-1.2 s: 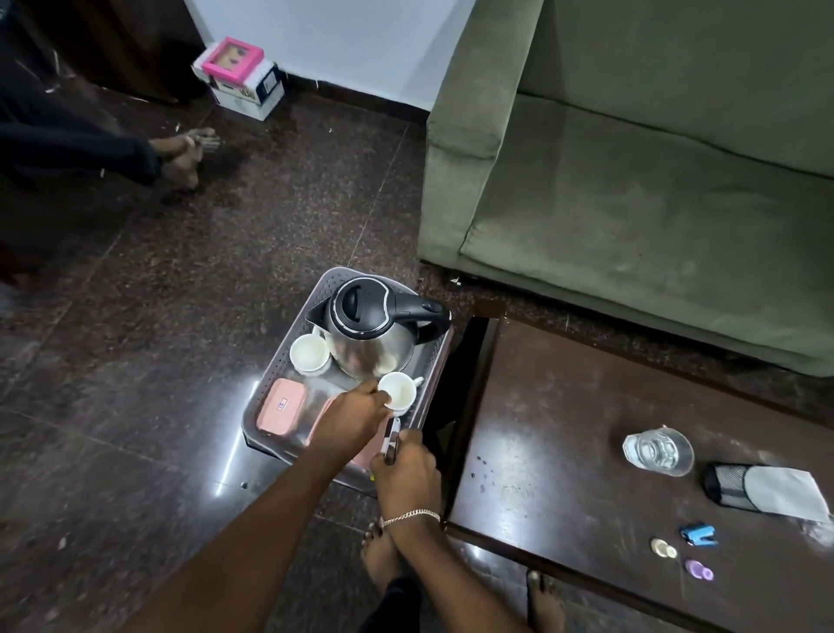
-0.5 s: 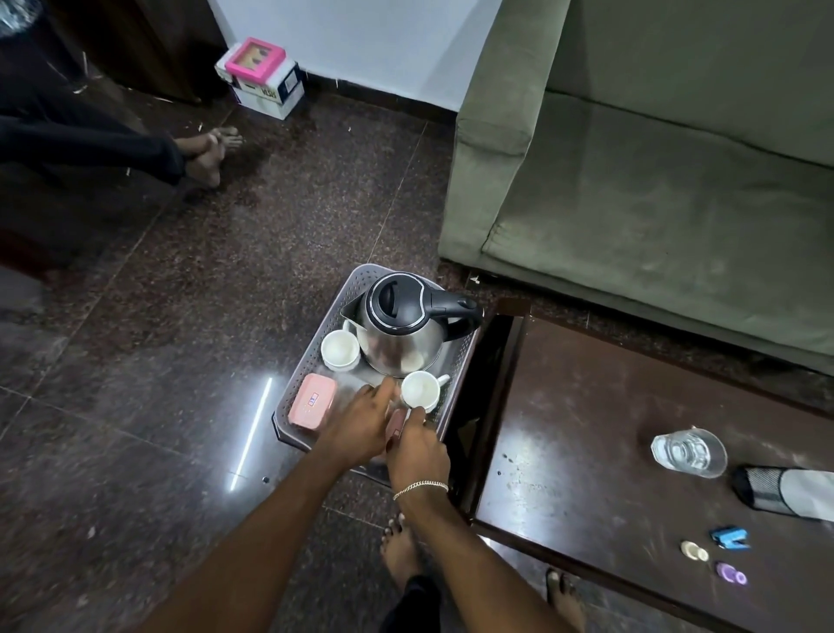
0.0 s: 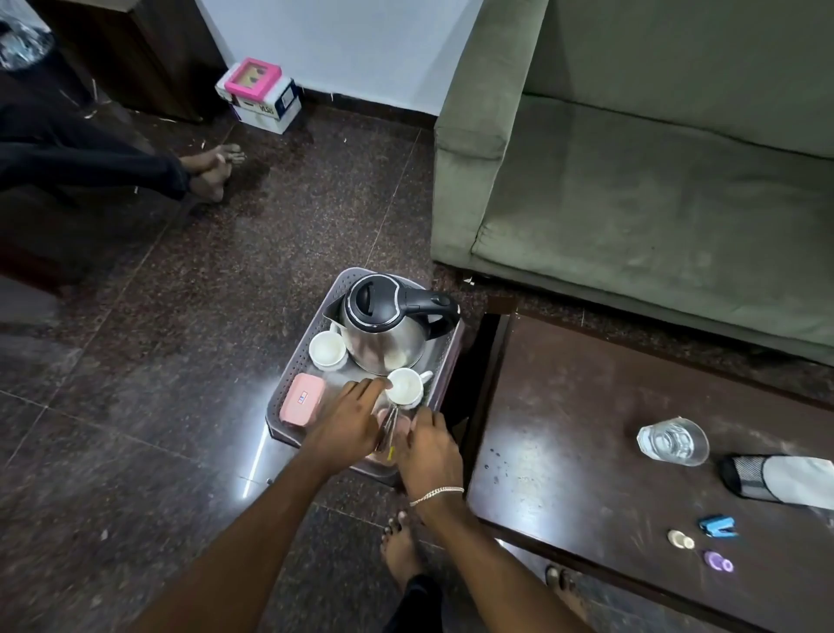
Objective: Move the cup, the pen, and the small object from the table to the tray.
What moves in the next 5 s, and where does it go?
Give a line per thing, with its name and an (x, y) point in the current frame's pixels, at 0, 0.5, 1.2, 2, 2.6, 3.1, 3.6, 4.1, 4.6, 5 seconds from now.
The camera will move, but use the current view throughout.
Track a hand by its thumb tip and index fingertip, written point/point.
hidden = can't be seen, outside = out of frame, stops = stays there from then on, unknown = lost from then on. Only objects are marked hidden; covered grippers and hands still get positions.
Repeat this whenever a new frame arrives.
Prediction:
small cream bottle: (680, 539) (680, 539) (688, 544) (598, 476) (353, 426) (339, 425) stops
small purple bottle: (718, 561) (718, 561) (719, 564) (631, 473) (381, 416) (353, 409) (359, 412) stops
left hand: (374, 416)/(387, 386) (591, 478)/(588, 428) (691, 559)/(691, 539) (603, 487)/(601, 476) (357, 439)/(352, 425) (347, 438)/(335, 413) (476, 427)/(459, 381) (691, 505)/(682, 456) (735, 559)/(728, 526) (719, 538)/(717, 524)
right hand: (400, 425)/(415, 419) (616, 490)/(633, 470) (722, 585)/(716, 554) (629, 488)/(631, 472) (382, 426)/(377, 407) (362, 420)/(355, 397) (487, 431)/(499, 386) (711, 519)/(723, 482) (753, 559)/(744, 521) (743, 550)/(727, 522)

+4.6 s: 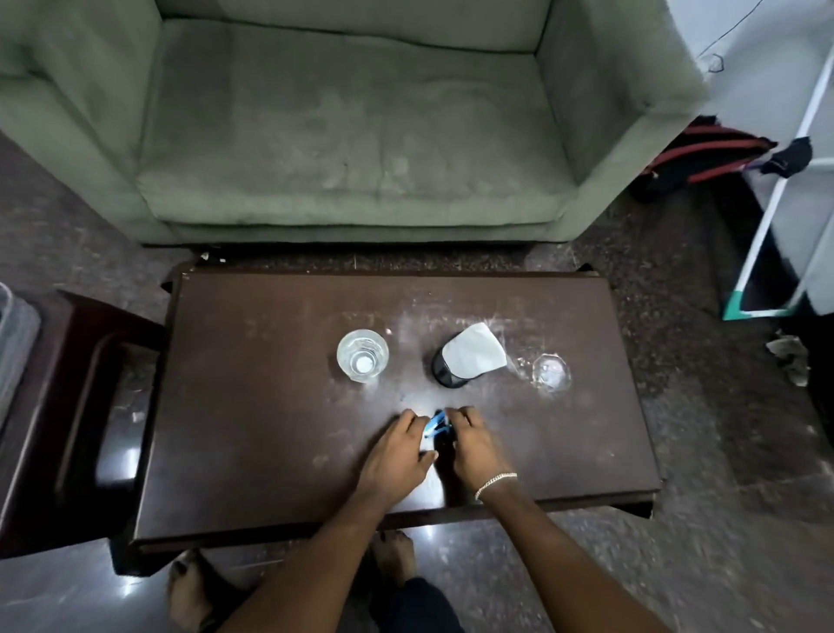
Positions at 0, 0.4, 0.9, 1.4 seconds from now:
small blue stapler: (437, 424) (434, 426) (311, 418) outside
left hand: (433, 452)/(428, 422) (425, 438)/(426, 424) (283, 435)/(286, 420) outside
right hand: (452, 445)/(445, 410) (450, 439)/(436, 417) (324, 437)/(308, 414) outside

